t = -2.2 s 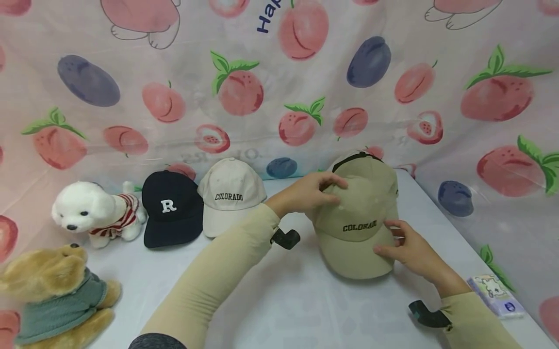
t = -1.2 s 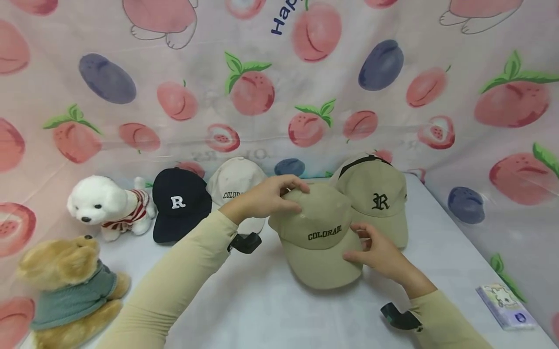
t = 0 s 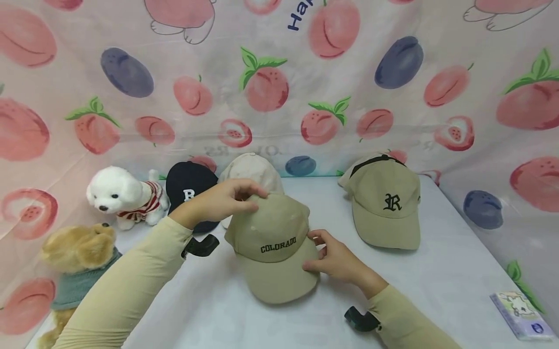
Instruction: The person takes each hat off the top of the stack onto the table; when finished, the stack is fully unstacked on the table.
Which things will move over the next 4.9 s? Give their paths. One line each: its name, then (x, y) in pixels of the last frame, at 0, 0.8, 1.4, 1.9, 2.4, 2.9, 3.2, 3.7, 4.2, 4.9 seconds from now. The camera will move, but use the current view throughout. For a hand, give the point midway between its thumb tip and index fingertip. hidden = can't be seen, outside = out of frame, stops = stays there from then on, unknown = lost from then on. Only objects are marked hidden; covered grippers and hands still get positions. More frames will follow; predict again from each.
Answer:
khaki COLORADO cap: (275, 245) (232, 252) (202, 251) (185, 253) (177, 252) (174, 249) (173, 249) (176, 246) stops
left hand: (264, 201) (222, 205) (192, 205) (177, 208) (170, 209) (165, 205) (165, 205) (172, 196) (200, 192) (250, 203)
right hand: (306, 250) (269, 259) (239, 263) (221, 268) (210, 270) (206, 267) (205, 268) (210, 266) (232, 256) (272, 246)

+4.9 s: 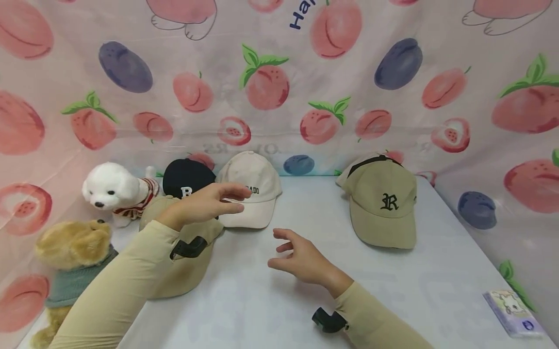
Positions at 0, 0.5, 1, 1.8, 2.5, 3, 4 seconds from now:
left hand: (249, 201) (285, 212) (320, 210) (355, 196) (370, 182) stops
right hand: (272, 244) (313, 246) (349, 248) (390, 243) (414, 233) (407, 227) (405, 231)

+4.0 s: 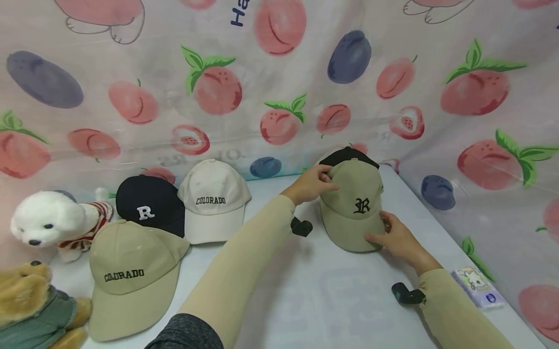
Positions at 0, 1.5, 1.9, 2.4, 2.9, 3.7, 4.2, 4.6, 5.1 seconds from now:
khaki cap with gothic R: (353, 206) (345, 218) (331, 222) (309, 227) (284, 233) (246, 244) (229, 247) (222, 247) (213, 249)
left hand: (337, 176) (339, 178) (323, 180) (299, 182) (272, 186) (231, 197) (216, 197) (207, 199) (200, 200)
right hand: (374, 223) (369, 226) (356, 229) (338, 234) (317, 242) (282, 254) (267, 257) (257, 258) (247, 262)

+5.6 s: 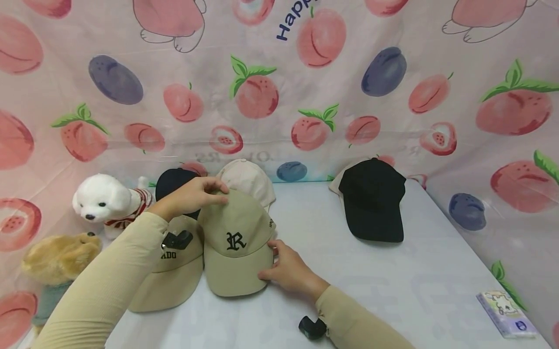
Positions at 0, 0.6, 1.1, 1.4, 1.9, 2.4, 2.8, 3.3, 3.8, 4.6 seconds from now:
left hand: (231, 197) (229, 197) (229, 197) (229, 196) (229, 196) (230, 196) (229, 193) (239, 181) (236, 187) (233, 201)
right hand: (265, 258) (262, 258) (260, 259) (259, 259) (259, 260) (260, 259) (262, 258) (276, 253) (271, 257) (258, 265)

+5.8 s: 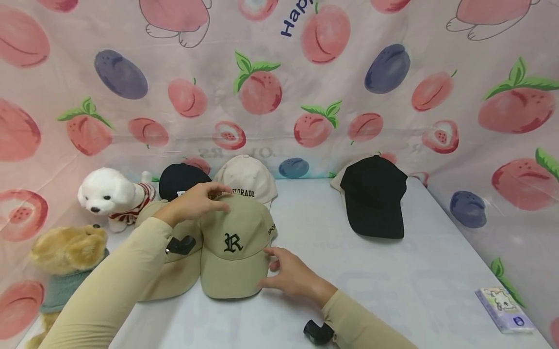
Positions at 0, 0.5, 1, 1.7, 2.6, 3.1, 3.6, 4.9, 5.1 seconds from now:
khaki cap with gothic R: (235, 244) (243, 227) stops
left hand: (233, 199) (250, 186) (286, 185) (337, 191) (348, 190) (347, 192) (346, 192) (369, 178) (368, 179)
right hand: (263, 265) (288, 253) (326, 243) (374, 224) (392, 213) stops

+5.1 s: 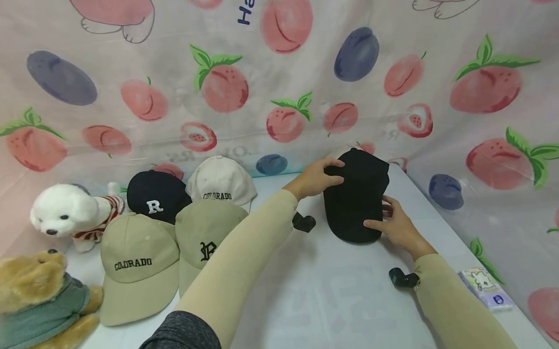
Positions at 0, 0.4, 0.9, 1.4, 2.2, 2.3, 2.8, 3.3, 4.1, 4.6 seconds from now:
plain black cap: (356, 196) (354, 197) (342, 200) (324, 212) (306, 228) (303, 230) (295, 238) (288, 242) (283, 245) (278, 244)
left hand: (345, 172) (337, 173) (328, 173) (313, 177) (286, 192) (284, 193) (278, 200) (273, 202) (267, 203) (264, 201)
right hand: (374, 207) (376, 205) (368, 211) (354, 222) (338, 237) (337, 239) (327, 247) (320, 252) (314, 255) (310, 257)

